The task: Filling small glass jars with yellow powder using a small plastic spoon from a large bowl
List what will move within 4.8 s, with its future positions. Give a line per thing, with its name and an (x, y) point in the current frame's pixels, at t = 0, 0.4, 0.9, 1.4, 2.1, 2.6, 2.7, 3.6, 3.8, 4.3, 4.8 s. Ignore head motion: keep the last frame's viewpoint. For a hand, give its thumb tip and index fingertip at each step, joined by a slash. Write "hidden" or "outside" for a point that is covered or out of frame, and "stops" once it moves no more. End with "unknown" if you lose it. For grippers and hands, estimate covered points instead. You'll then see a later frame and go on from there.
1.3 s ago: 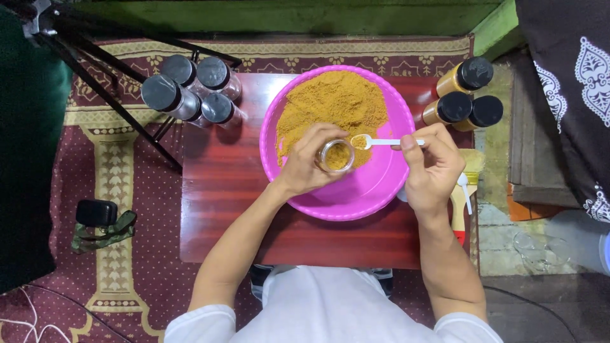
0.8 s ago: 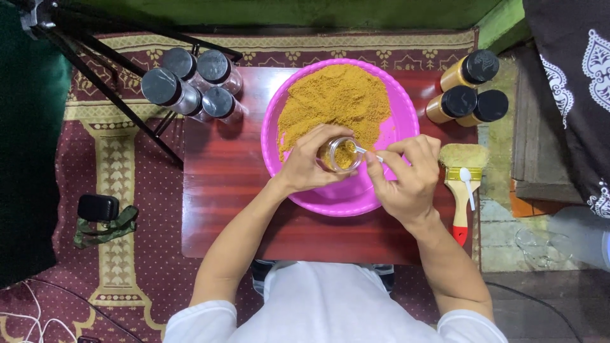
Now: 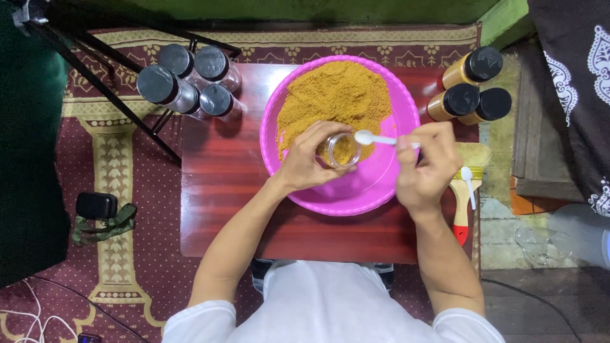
small open glass jar: (340, 151) (327, 132) (311, 116) (313, 118) (312, 118) (318, 122) (325, 127) (341, 140) stops
small white plastic spoon: (384, 140) (397, 113) (395, 110) (382, 112) (387, 112) (395, 111) (394, 114) (369, 137) (367, 138) (361, 143) (358, 144)
left hand: (355, 167)/(351, 128) (350, 145)/(334, 112) (337, 126)/(310, 92) (339, 126)/(312, 92) (338, 127)/(313, 94) (343, 133)/(323, 100) (347, 139)/(331, 105) (355, 152)/(349, 118) stops
right hand: (401, 138)/(396, 147) (413, 106)/(406, 120) (406, 105)/(400, 117) (390, 110)/(389, 117) (399, 109)/(397, 119) (410, 107)/(403, 115) (409, 107)/(403, 120) (382, 132)/(381, 141) (377, 134)/(378, 141) (365, 142)/(369, 147) (361, 146)/(367, 149)

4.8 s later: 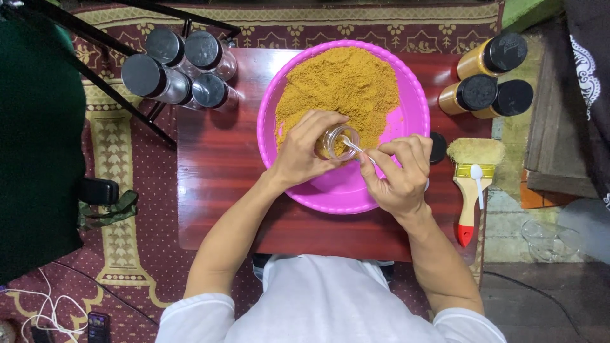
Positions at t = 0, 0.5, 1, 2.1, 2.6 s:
small open glass jar: (338, 142) (334, 140) (323, 128) (316, 126) (317, 125)
small white plastic spoon: (356, 149) (376, 144) (391, 121) (373, 122) (384, 121)
left hand: (352, 156)/(347, 119) (352, 153)/(344, 116) (344, 138)/(329, 104) (338, 135)/(320, 100) (340, 139)/(320, 101)
right hand: (360, 151)/(366, 153) (389, 146)/(385, 150) (407, 117)/(399, 126) (377, 121)/(379, 127) (395, 123)/(399, 124)

